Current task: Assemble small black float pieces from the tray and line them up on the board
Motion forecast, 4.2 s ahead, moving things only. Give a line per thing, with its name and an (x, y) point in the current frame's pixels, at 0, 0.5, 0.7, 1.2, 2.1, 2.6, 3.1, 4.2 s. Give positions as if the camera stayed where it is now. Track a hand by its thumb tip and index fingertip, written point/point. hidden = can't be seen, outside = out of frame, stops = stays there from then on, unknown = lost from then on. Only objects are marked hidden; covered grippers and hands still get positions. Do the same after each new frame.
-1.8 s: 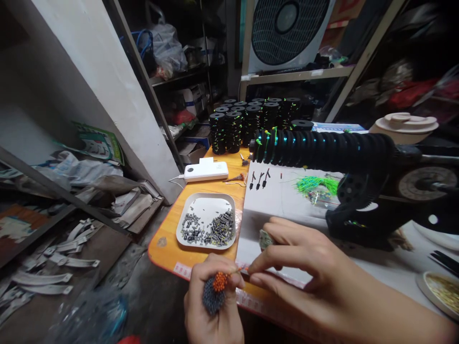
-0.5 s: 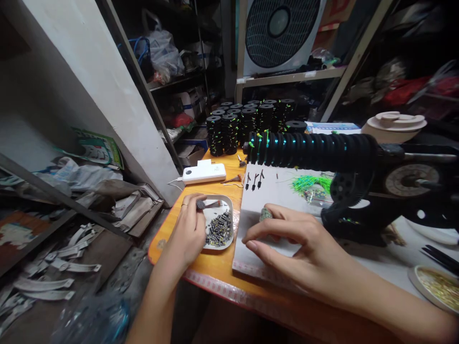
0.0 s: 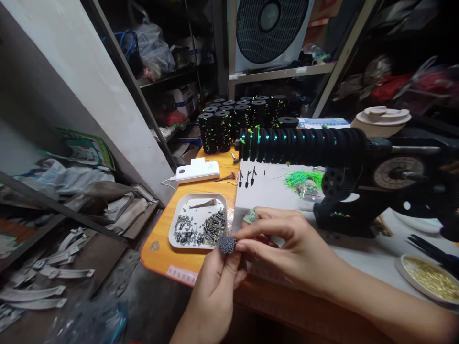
bundle of gray rubber stoppers on wires: (227, 245) (210, 244) (203, 245) (212, 257) (203, 263) (206, 250) (228, 261) (196, 258)
left hand: (239, 244)/(250, 251) (222, 243)/(223, 251) (214, 245)/(218, 264) (218, 253)/(223, 273) (209, 253)/(214, 271) (217, 247)/(221, 260) (236, 254)/(231, 250) (207, 252)/(214, 275)
right hand: (238, 240)/(233, 244) (241, 248)/(238, 257) (241, 250)/(237, 261) (241, 258)/(239, 273) (245, 257)/(242, 271) (245, 247)/(244, 261) (241, 249)/(239, 261) (243, 252)/(236, 265)

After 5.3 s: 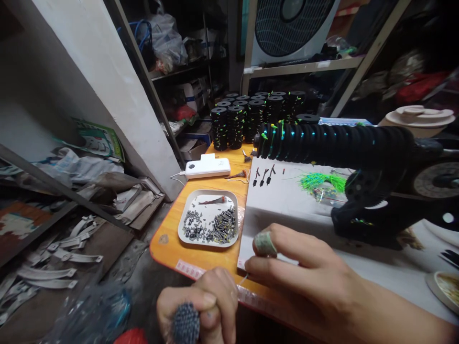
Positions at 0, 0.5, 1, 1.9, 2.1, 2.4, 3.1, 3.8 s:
bundle of gray rubber stoppers on wires: (186, 323) (177, 339) (158, 254) (220, 205) (203, 215) (205, 247) (201, 258) (199, 255)
left hand: (200, 309)/(208, 309) (197, 332)/(205, 331) (183, 231)/(181, 226) (223, 214)/(224, 217) (236, 215)/(241, 210) (241, 244)/(239, 245) (241, 249)/(238, 242) (244, 249)/(238, 242)
right hand: (255, 278)/(252, 276) (258, 309)/(243, 314) (263, 252)/(258, 265) (268, 240)/(266, 252) (271, 240)/(274, 254) (272, 251)/(277, 267) (271, 260)/(281, 272) (271, 262)/(280, 274)

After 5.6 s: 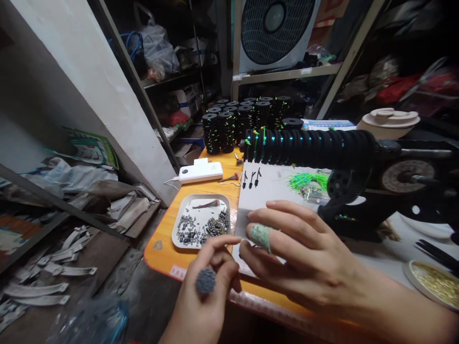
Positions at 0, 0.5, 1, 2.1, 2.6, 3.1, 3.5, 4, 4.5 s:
bundle of gray rubber stoppers on wires: (205, 281) (192, 288) (176, 297) (214, 252) (214, 272) (217, 266) (169, 283) (203, 260) (183, 301)
small black float seat: hidden (260, 189) hidden hidden hidden hidden hidden (265, 245) (267, 195)
right hand: (255, 254)/(246, 259) (277, 193)/(258, 187) (242, 289)/(242, 304) (242, 251)/(239, 264) (238, 262)/(236, 273) (240, 263)/(234, 266) (247, 260)/(246, 272) (250, 252)/(249, 265) (272, 202)/(257, 207)

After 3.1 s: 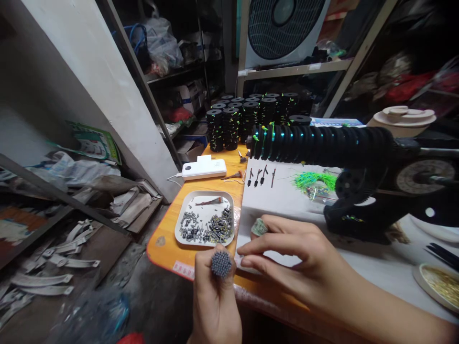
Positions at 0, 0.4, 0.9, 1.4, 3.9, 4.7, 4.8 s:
bundle of gray rubber stoppers on wires: (221, 264) (174, 280) (208, 257) (189, 298) (233, 286) (203, 259) (206, 243)
small black float seat: hidden hidden (274, 244) (275, 193) (271, 169) stops
left hand: (222, 257)/(223, 264) (191, 272)/(210, 284) (237, 260)/(231, 247) (225, 297)/(221, 300) (270, 278)/(277, 288) (215, 260)/(221, 258) (216, 250)/(223, 252)
right hand: (247, 261)/(240, 264) (253, 258)/(253, 270) (257, 250)/(257, 264) (280, 200)/(264, 205) (335, 260)/(321, 232) (255, 256)/(249, 258) (258, 247)/(250, 249)

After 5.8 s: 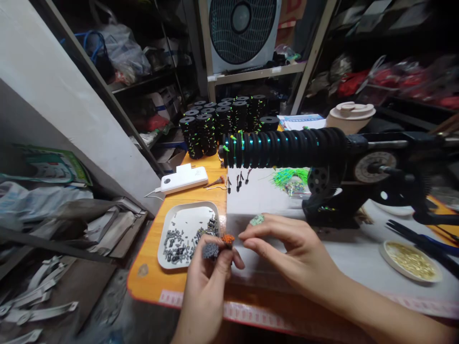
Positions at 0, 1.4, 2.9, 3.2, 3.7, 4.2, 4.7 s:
bundle of gray rubber stoppers on wires: (210, 251) (219, 283) (210, 291) (203, 282) (197, 280) (208, 290) (185, 213)
bundle of orange rubber stoppers on wires: (227, 239) (232, 265) (216, 269) (208, 263) (204, 261) (213, 270) (191, 209)
left hand: (228, 246)/(225, 252) (249, 273)/(240, 272) (233, 268)/(227, 271) (226, 267)/(230, 278) (221, 266)/(224, 269) (225, 267)/(219, 272) (192, 219)/(192, 214)
right hand: (247, 239)/(243, 244) (251, 268)/(255, 280) (253, 260)/(249, 270) (254, 258)/(250, 266) (257, 256)/(246, 264) (254, 266)/(248, 276) (259, 248)/(258, 258)

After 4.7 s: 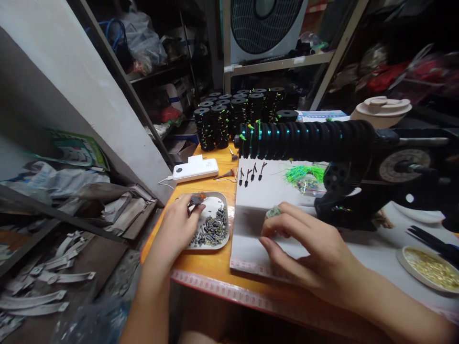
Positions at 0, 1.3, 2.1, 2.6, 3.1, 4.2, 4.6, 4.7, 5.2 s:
bundle of gray rubber stoppers on wires: (195, 200) (248, 247) (215, 238) (227, 241) (154, 259) (215, 228) (223, 245) (223, 245) (218, 238)
bundle of orange rubber stoppers on wires: (202, 196) (204, 207) stops
left hand: (202, 206)/(202, 201) (244, 252)/(252, 247) (223, 242)/(228, 249) (236, 245)/(238, 252) (178, 247)/(185, 260) (245, 243)/(239, 254) (248, 244)/(248, 260) (248, 243)/(247, 260) (248, 249)/(245, 250)
right hand: (269, 236)/(267, 244) (262, 239)/(260, 247) (260, 240)/(251, 245) (258, 246)/(246, 244) (274, 251)/(262, 257) (268, 254)/(275, 268) (266, 259)/(278, 274) (265, 257)/(277, 272) (262, 246)/(248, 249)

